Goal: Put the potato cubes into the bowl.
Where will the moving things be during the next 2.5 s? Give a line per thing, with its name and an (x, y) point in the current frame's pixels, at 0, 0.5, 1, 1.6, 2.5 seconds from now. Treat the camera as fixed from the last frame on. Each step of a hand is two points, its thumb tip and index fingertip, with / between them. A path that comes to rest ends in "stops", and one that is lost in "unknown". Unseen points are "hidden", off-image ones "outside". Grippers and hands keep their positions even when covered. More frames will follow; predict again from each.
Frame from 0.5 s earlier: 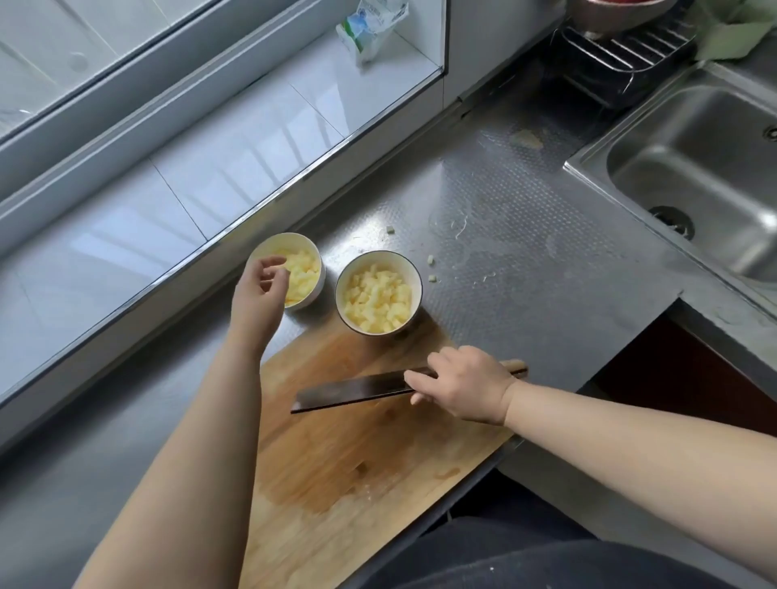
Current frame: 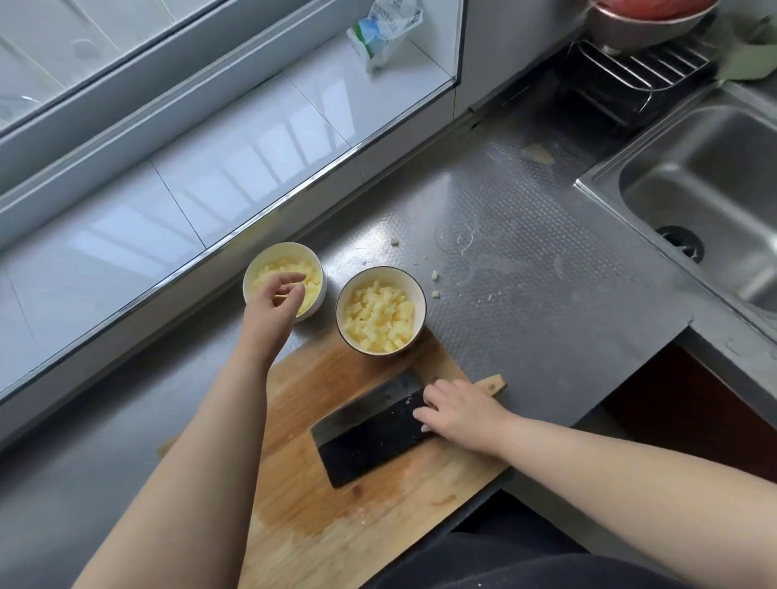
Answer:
left hand: (303, 284)/(309, 276) (331, 259)/(338, 254) (352, 259)/(361, 256) (382, 269)/(389, 270) (509, 285)/(519, 288)
right hand: (424, 417)/(430, 409) (408, 246)/(396, 240) (425, 297)/(426, 281) (458, 313)/(453, 310) outside

